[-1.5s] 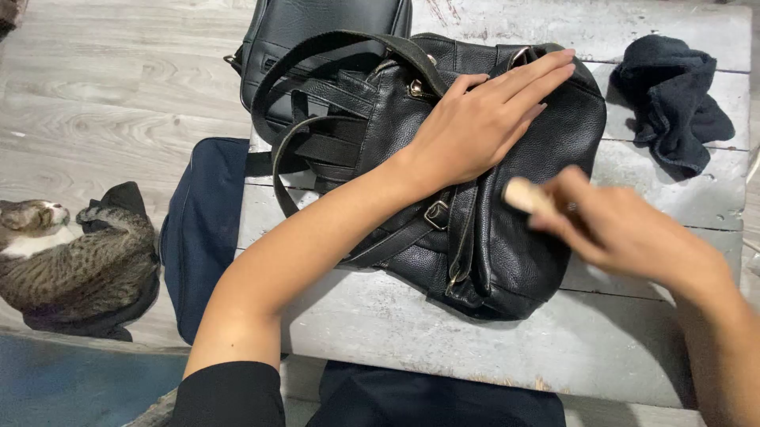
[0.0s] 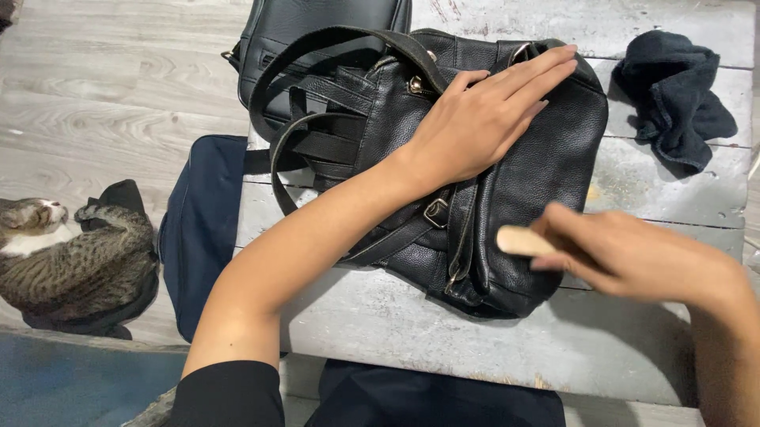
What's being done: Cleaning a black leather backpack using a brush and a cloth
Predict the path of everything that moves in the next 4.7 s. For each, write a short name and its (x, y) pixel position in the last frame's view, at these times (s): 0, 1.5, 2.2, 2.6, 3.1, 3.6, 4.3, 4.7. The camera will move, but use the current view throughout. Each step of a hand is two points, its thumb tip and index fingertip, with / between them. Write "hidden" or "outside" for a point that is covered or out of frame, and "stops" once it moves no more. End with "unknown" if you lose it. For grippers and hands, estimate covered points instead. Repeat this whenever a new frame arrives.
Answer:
wooden cleaning brush: (537, 246) (553, 214) (543, 227) (550, 214) (526, 263) (541, 224) (531, 213) (525, 246)
right hand: (541, 267)/(559, 254) (548, 235)/(587, 233) (538, 247)/(572, 240) (545, 239)/(580, 229) (520, 291)/(553, 277) (533, 250)/(566, 237) (521, 244)/(552, 231) (520, 271)/(553, 259)

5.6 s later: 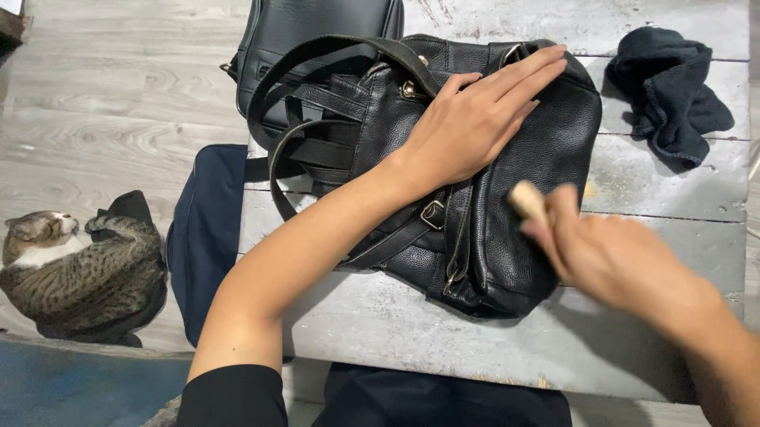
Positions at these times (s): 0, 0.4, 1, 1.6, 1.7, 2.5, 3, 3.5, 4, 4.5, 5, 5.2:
wooden cleaning brush: (537, 210) (534, 225) (577, 155) (545, 165) (525, 193) (527, 185) (567, 102) (537, 133) (573, 93) (547, 114) (539, 123) (524, 179)
left hand: (528, 109)/(563, 63) (529, 109)/(564, 64) (526, 109)/(561, 63) (523, 110)/(563, 63) (526, 107)/(562, 65) (510, 114)/(562, 64) (501, 113)/(556, 54) (526, 119)/(556, 55) (504, 114)/(555, 49) (506, 99)/(541, 25) (494, 120)/(540, 28) (497, 114)/(541, 35)
right hand: (526, 235)/(560, 227) (527, 250)/(561, 242) (559, 173)/(604, 165) (534, 189)/(565, 168) (521, 216)/(546, 196) (526, 208)/(549, 188) (578, 106)/(575, 79) (540, 135)/(540, 114) (564, 106)/(589, 77) (538, 121)/(554, 93) (554, 131)/(553, 104) (526, 191)/(525, 166)

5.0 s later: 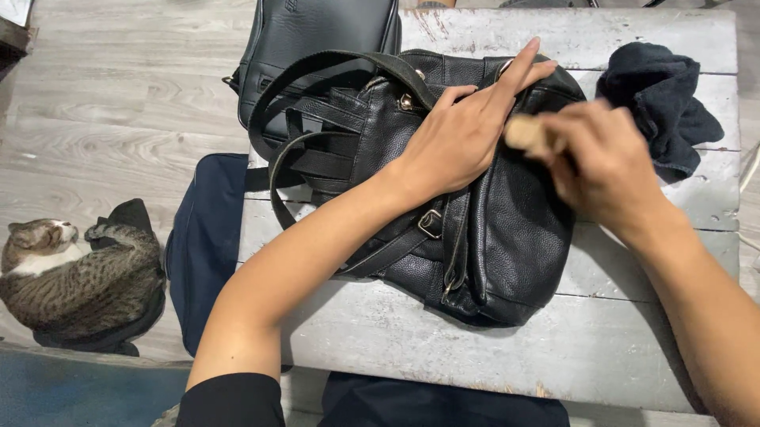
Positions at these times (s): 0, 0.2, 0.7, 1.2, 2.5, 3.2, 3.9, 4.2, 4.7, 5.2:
wooden cleaning brush: (536, 138) (522, 192) (518, 221) (519, 251) (514, 215) (509, 252) (515, 290) (608, 254) (631, 201) (631, 201)
dark navy cloth: (660, 103) (660, 103) (660, 103) (660, 103) (660, 103) (660, 103) (660, 103) (660, 103) (660, 103) (684, 87)
right hand: (550, 145)/(548, 120) (524, 203)/(523, 179) (522, 235)/(511, 211) (523, 268)/(514, 245) (506, 233)/(503, 202) (507, 266)/(497, 240) (514, 307)/(503, 279) (608, 280)/(592, 252) (648, 113)/(664, 120) (675, 99)/(695, 45)

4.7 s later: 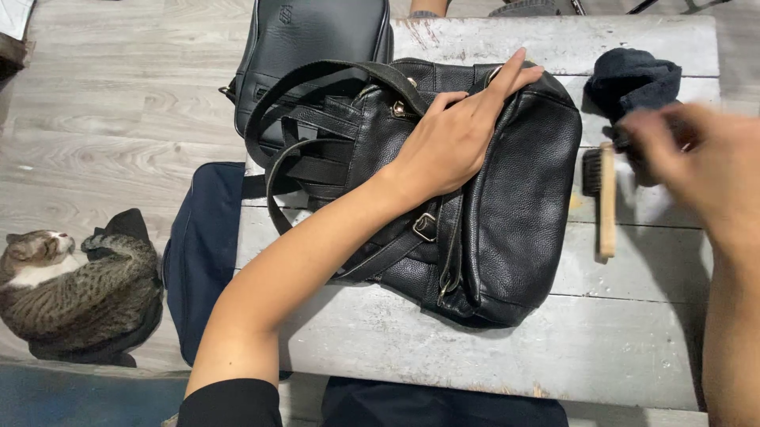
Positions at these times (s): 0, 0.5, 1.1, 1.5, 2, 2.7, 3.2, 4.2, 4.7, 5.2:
dark navy cloth: (636, 93) (650, 90) (510, 284) (548, 141) (542, 220) (543, 299) (523, 246) (517, 207) (516, 211) (500, 227)
left hand: (472, 136)/(519, 59) (475, 135)/(520, 57) (479, 134)/(548, 96) (483, 138)/(550, 86) (480, 141)/(548, 85) (475, 138)/(546, 85) (478, 138)/(544, 85) (492, 142)/(547, 86) (481, 140)/(548, 85) (476, 141)/(548, 86)
right hand: (631, 115)/(647, 121) (655, 101)/(671, 49) (526, 302)/(483, 285) (564, 149)/(549, 116) (555, 211)/(533, 185) (539, 292)/(543, 268) (540, 254)/(533, 230) (526, 192)/(513, 165) (535, 185)/(523, 146) (516, 247)/(502, 205)

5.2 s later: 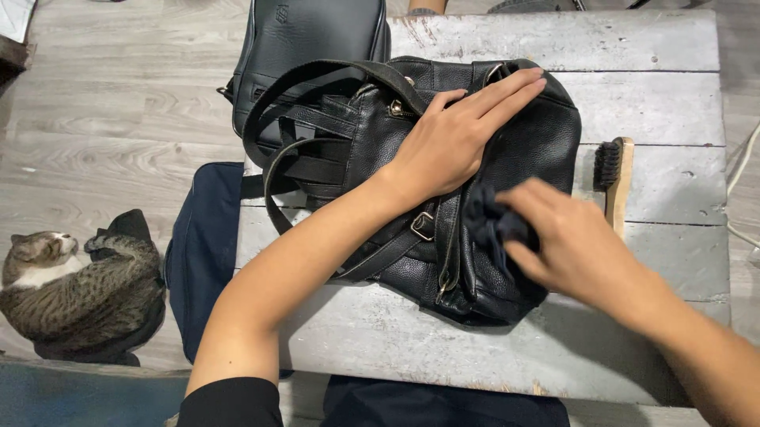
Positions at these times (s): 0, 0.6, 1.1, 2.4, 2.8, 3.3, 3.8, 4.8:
wooden cleaning brush: (617, 190) (617, 190) (617, 190) (617, 190) (608, 191) (607, 152) (553, 144) (571, 138)
dark navy cloth: (495, 225) (533, 136) (508, 257) (643, 95) stops
right hand: (513, 245)/(498, 203) (538, 146)/(544, 100) (511, 264)/(505, 224) (612, 140)/(653, 166) (616, 204)/(652, 191) (592, 178)/(619, 131) (541, 161)/(560, 110) (558, 153)/(575, 128)

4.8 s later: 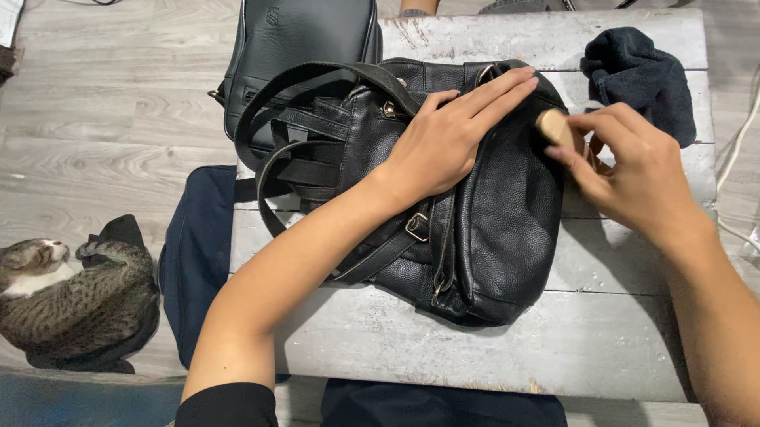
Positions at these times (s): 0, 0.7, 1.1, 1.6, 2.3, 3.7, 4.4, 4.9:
wooden cleaning brush: (565, 138) (514, 247) (504, 233) (497, 269) (518, 179) (498, 195) (483, 188) (475, 207)
left hand: (466, 138)/(533, 84) (465, 137)/(530, 84) (464, 137)/(531, 83) (464, 135)/(530, 86) (466, 140)/(528, 84) (476, 140)/(529, 84) (483, 153)/(530, 85) (472, 139)/(530, 84)
right hand: (552, 152)/(568, 127) (525, 269)/(521, 247) (518, 259)/(507, 234) (507, 298)/(494, 270) (518, 194)/(524, 166) (509, 211)/(503, 176) (493, 205)/(491, 168) (483, 222)/(475, 188)

